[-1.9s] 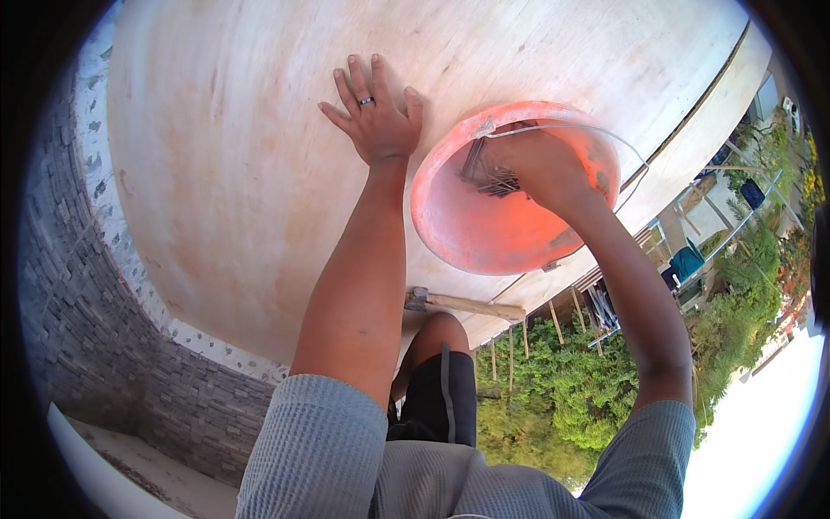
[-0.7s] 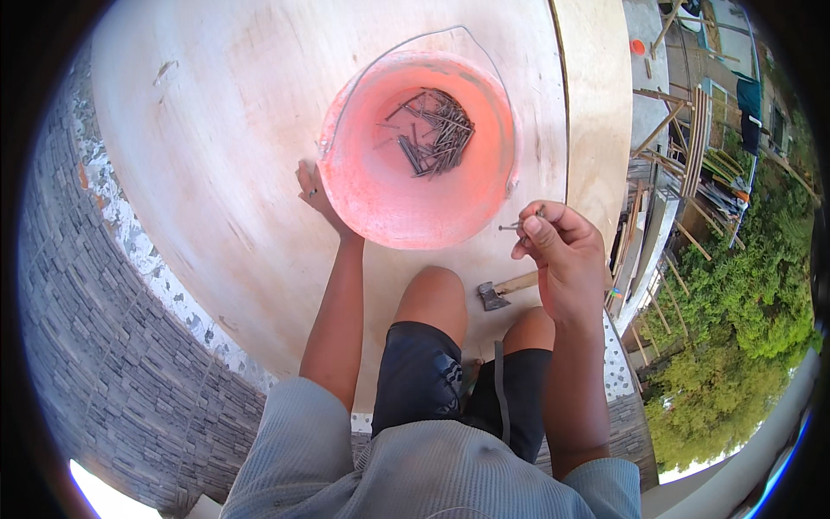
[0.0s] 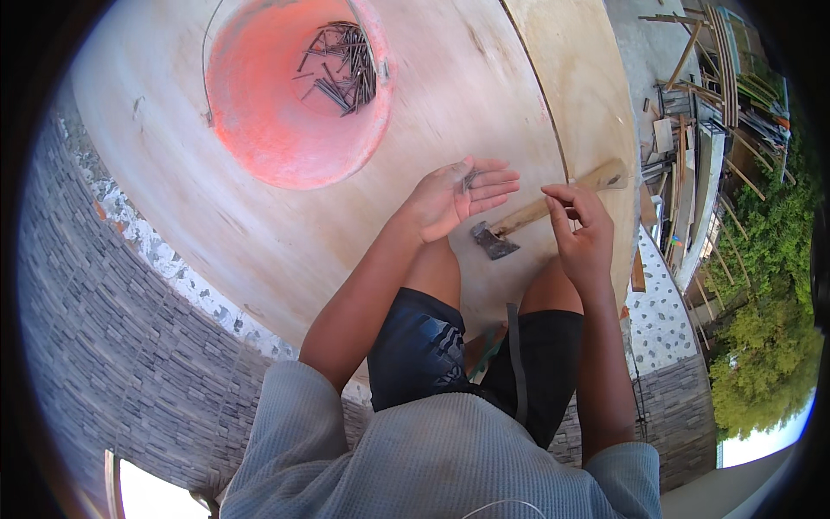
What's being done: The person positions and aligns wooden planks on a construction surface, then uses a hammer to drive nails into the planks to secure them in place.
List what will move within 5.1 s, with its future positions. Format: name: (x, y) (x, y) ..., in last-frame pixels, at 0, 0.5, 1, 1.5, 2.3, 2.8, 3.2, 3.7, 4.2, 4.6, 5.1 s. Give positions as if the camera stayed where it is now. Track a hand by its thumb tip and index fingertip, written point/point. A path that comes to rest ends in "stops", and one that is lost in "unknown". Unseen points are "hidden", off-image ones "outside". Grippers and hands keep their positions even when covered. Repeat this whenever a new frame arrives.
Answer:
wooden-handled hatchet hammer: (529, 214) (529, 214) (529, 214) (538, 193) (558, 278) (602, 390) (580, 404) (622, 433) (630, 386) (633, 358) (622, 313)
small bunch of metal nails: (464, 186) (460, 208) (464, 178) hidden hidden hidden hidden hidden hidden hidden hidden
left hand: (470, 153)/(502, 168) (463, 180)/(481, 196) (451, 161)/(457, 170) (215, 195)/(220, 193) (225, 160)/(227, 160) (231, 146)/(230, 142) (242, 146)/(243, 141) (268, 135)/(270, 129) (248, 133)/(246, 127) (567, 126)/(557, 100) (635, 254)/(629, 242)
right hand: (550, 201)/(549, 188) (486, 203)/(490, 197) (473, 186)/(474, 185) (531, 191)/(526, 179) (551, 288)/(565, 282) (605, 382)/(603, 377) (595, 408)/(595, 403) (645, 437)/(636, 436) unknown

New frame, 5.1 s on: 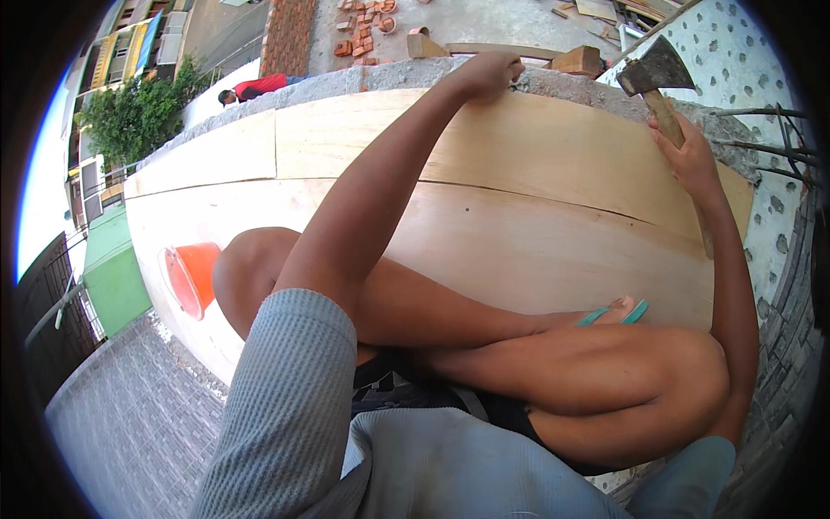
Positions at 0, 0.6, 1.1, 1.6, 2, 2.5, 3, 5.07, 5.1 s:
wooden-handled hatchet hammer: (669, 125) (662, 101) (636, 108) (726, 255) (677, 189) (705, 207) (563, 205) (579, 239) (579, 239)
left hand: (524, 70)/(513, 78) (523, 82)/(509, 92) (506, 66)/(495, 67) (492, 59)/(483, 62) (489, 57)/(481, 64) (293, 86)/(298, 90) (252, 185)/(257, 188) (268, 210)/(267, 210) (267, 212)/(267, 211)
right hand: (654, 134)/(662, 111) (651, 101)/(662, 117) (639, 130)/(653, 117) (722, 253)/(735, 255) (682, 208)/(695, 201) (694, 222)/(698, 195) (547, 225)/(553, 200) (302, 153)/(310, 148) (302, 154)/(311, 149)

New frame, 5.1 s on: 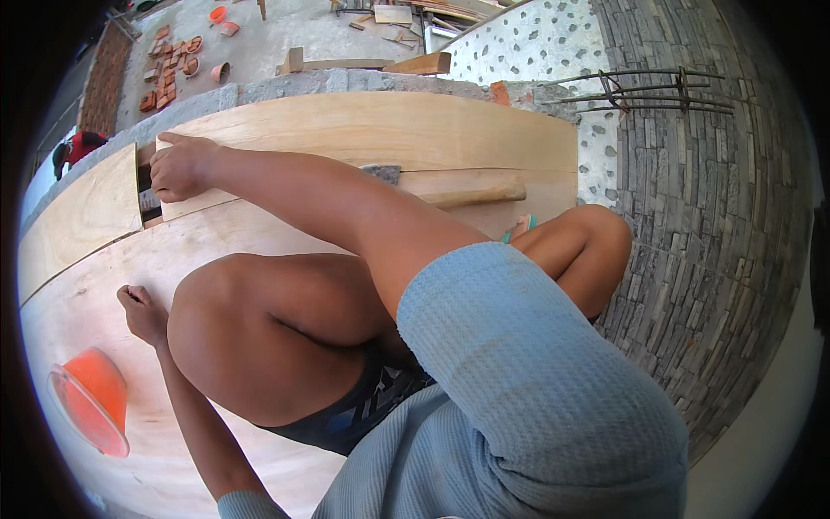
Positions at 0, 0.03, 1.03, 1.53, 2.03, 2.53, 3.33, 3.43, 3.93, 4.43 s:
wooden-handled hatchet hammer: (441, 200) (441, 200) (421, 110) (165, 104) (157, 129) (148, 124) (169, 104) (175, 56) (287, 53) (319, 70)
long narrow plywood plank: (376, 130) (376, 130) (276, 158) (276, 158) (276, 158) (316, 127) (371, 114) stops
left hand: (131, 283)/(129, 284) (131, 285)/(129, 286) (146, 255)/(144, 264) (148, 252)/(146, 260) (151, 249)/(148, 257) (152, 251)/(148, 258) (148, 254)/(145, 263) (148, 254)/(145, 263) (146, 262)/(144, 270) (134, 269)/(130, 271)
right hand: (162, 195)/(167, 190) (162, 196)/(167, 191) (421, 139)/(411, 110) (184, 95)/(166, 83) (162, 121)/(158, 112) (142, 118)/(138, 112) (162, 96)/(165, 89) (179, 57)/(182, 48) (289, 58)/(290, 39) (325, 95)/(335, 66)

